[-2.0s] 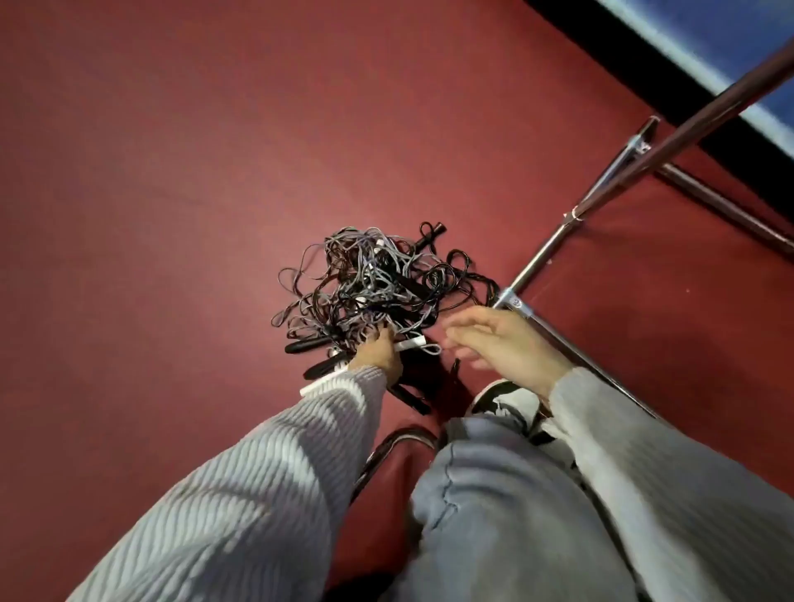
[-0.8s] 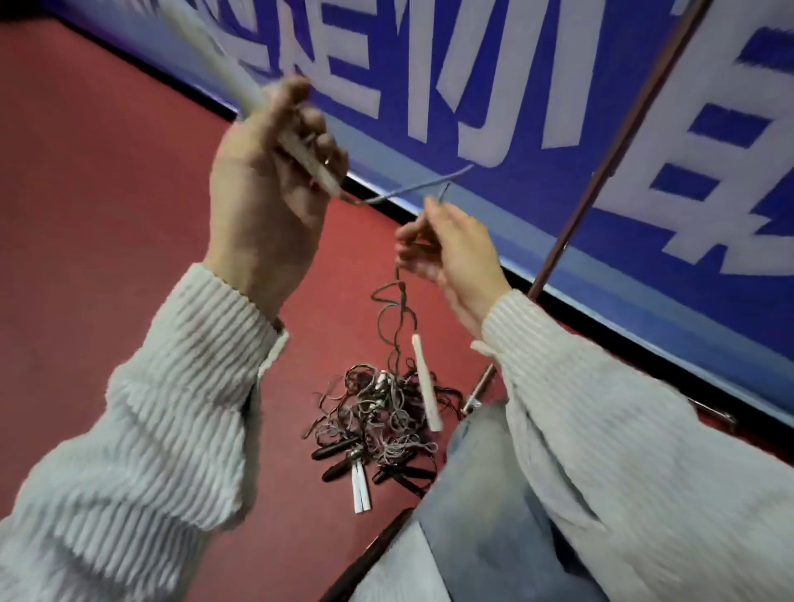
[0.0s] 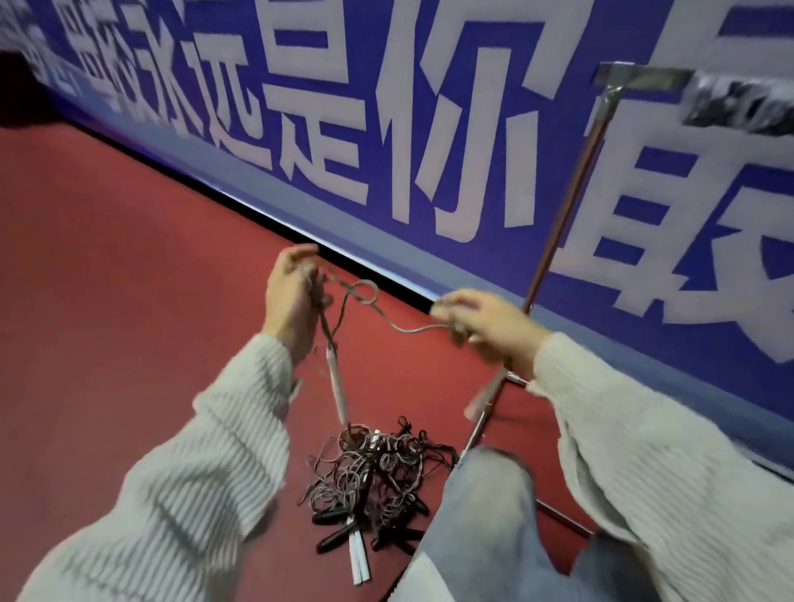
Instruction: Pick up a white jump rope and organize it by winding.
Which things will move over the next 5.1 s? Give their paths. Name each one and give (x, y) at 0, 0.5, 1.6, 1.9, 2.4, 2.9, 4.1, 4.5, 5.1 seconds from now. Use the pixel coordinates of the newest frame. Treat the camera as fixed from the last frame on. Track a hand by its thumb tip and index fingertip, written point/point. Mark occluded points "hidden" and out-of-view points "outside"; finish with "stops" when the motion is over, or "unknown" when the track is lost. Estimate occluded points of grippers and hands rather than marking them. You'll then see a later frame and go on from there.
white-handled jump rope with gray cord: (360, 300) (411, 256) (373, 385) (360, 340) (354, 351) (384, 316) (363, 299) (357, 406) (395, 378)
left hand: (314, 282)/(321, 256) (377, 286)/(358, 215) (324, 300)/(340, 298) (358, 244)/(376, 242) (272, 294)/(295, 298) (420, 509)/(405, 468) (189, 346)/(181, 335) (129, 351)/(129, 337) (422, 286)/(442, 256)
right hand: (428, 305)/(436, 303) (417, 236)/(389, 256) (475, 285)/(468, 292) (384, 390)/(394, 334) (376, 289)/(359, 320) (415, 197)/(390, 239) (595, 305)/(589, 299) (673, 341)/(665, 328) (380, 379)/(375, 333)

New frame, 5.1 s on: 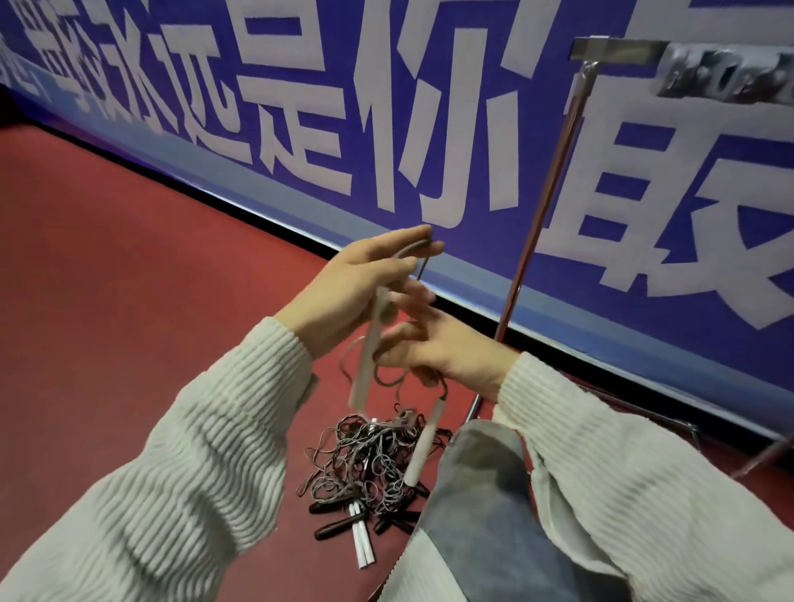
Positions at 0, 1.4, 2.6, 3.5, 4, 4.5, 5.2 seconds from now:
white-handled jump rope with gray cord: (387, 360) (469, 296) (376, 299) (415, 297) (417, 315) (393, 267) (428, 293)
left hand: (409, 267)/(428, 237) (406, 403)/(417, 372) (381, 281)/(391, 269) (391, 325)/(383, 276) (427, 344)/(440, 317) (396, 267)/(389, 277) (407, 292)/(388, 321)
right hand: (373, 361)/(365, 317) (494, 243)/(477, 252) (390, 336)/(390, 335) (427, 311)/(421, 321) (411, 268)/(408, 311) (411, 315)/(404, 332) (408, 279)/(403, 305)

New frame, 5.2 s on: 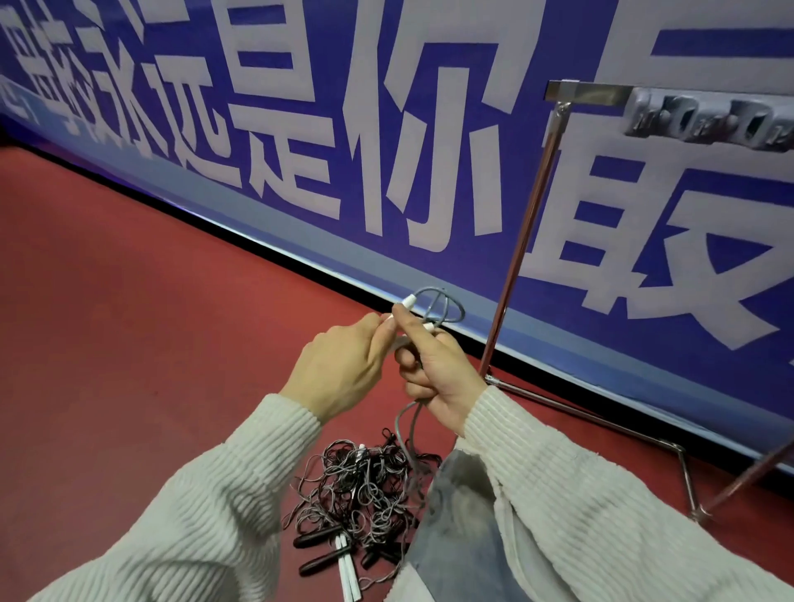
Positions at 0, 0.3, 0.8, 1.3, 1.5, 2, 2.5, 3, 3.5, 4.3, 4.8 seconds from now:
white-handled jump rope with gray cord: (413, 320) (421, 331) (362, 275) (434, 402) (435, 353) (404, 401) (401, 323) (433, 443) (393, 367) (444, 421) (431, 388)
left hand: (393, 320)/(374, 348) (420, 352)/(395, 351) (338, 280)/(350, 309) (426, 421)/(415, 398) (415, 374)/(407, 367) (400, 404)/(385, 396) (386, 346)/(391, 372) (422, 452)/(423, 441) (382, 371)/(363, 385) (419, 433)/(413, 436) (402, 409)/(416, 385)
right hand: (394, 307)/(389, 332) (406, 318)/(404, 340) (421, 339)/(433, 352) (407, 356)/(438, 345) (401, 315)/(423, 337) (395, 393)/(429, 408) (398, 365)/(400, 394) (417, 394)/(416, 387) (405, 429)/(392, 433) (405, 366)/(408, 366) (454, 350)/(436, 342)

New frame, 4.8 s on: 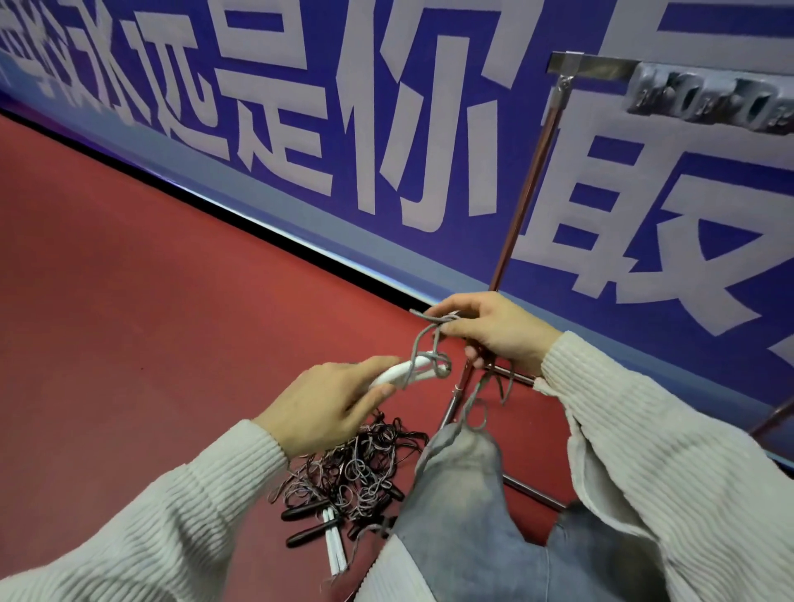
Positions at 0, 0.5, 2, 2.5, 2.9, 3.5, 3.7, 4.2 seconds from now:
white-handled jump rope with gray cord: (422, 365) (398, 289) (637, 456) (589, 425) (624, 445) (587, 417) (577, 401) (530, 337)
left hand: (392, 385)/(407, 361) (384, 301)/(379, 326) (624, 460)/(608, 448) (568, 431)/(551, 413) (597, 454)/(581, 437) (565, 428)/(588, 400) (552, 415)/(577, 377) (516, 354)/(500, 355)
right hand: (445, 328)/(428, 319) (395, 376)/(410, 399) (609, 383)/(605, 374) (635, 383)/(639, 366) (572, 355)/(572, 352) (577, 373)/(594, 366) (600, 333)/(584, 319) (536, 408)/(538, 415)

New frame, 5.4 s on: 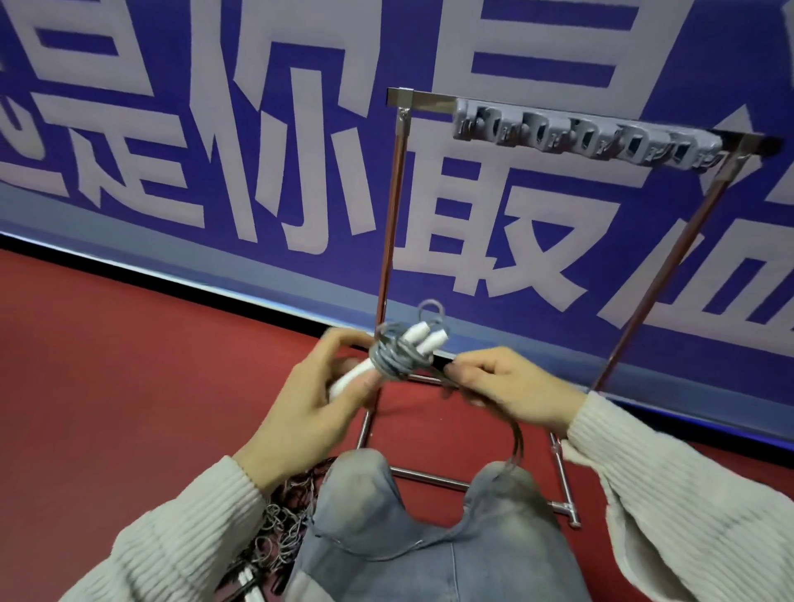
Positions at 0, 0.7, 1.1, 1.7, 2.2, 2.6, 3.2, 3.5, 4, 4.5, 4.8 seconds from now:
white-handled jump rope with gray cord: (399, 350) (444, 422) (414, 389) (433, 404) (441, 432) (388, 345) (421, 417) (371, 353) (422, 423) (395, 431) (440, 444)
left hand: (383, 368)/(385, 351) (415, 435)/(416, 426) (396, 408)/(390, 406) (400, 419)/(396, 413) (421, 441)/(420, 427) (367, 360)/(368, 356) (397, 426)/(388, 415) (359, 366)/(345, 373) (391, 424)/(392, 417) (399, 431)/(393, 421) (410, 431)/(407, 426)
right hand: (440, 365)/(441, 392) (436, 409)/(454, 421) (408, 447)/(427, 450) (430, 421)/(428, 437) (444, 409)/(443, 403) (417, 425)/(401, 433) (431, 401)/(418, 414) (419, 451)/(401, 450) (424, 414)/(411, 409) (392, 428)/(403, 427) (413, 388)/(407, 389)

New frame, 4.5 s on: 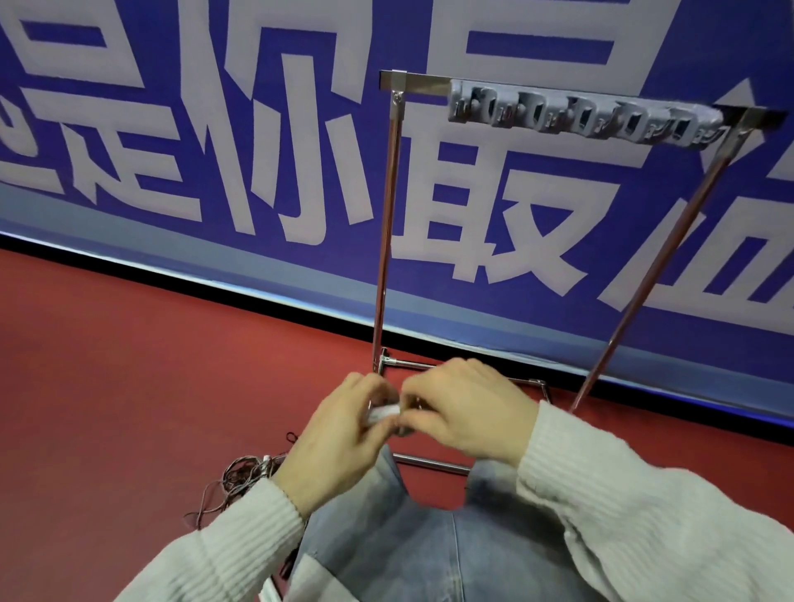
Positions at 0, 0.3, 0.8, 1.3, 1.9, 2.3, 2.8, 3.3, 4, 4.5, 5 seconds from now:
white-handled jump rope with gray cord: (395, 415) (438, 426) (407, 362) (420, 352) (421, 365) (417, 372) (434, 386) (414, 376) (406, 346) (407, 359) (388, 348)
left hand: (398, 415)/(392, 406) (408, 414)/(406, 410) (385, 372)/(396, 344) (397, 367)/(400, 327) (394, 386)/(413, 354) (397, 370)/(402, 350) (433, 391)/(427, 371) (380, 352)/(365, 360) (380, 361)/(394, 348) (393, 378)/(395, 340) (373, 376)/(383, 350)
right hand: (391, 412)/(402, 411) (411, 372)/(404, 373) (418, 370)/(402, 367) (441, 347)/(410, 349) (435, 350)/(436, 338) (442, 350)/(446, 348) (436, 353)/(432, 334) (445, 352)/(432, 349) (431, 360)/(405, 373) (426, 391)/(409, 394) (405, 414)/(420, 431)

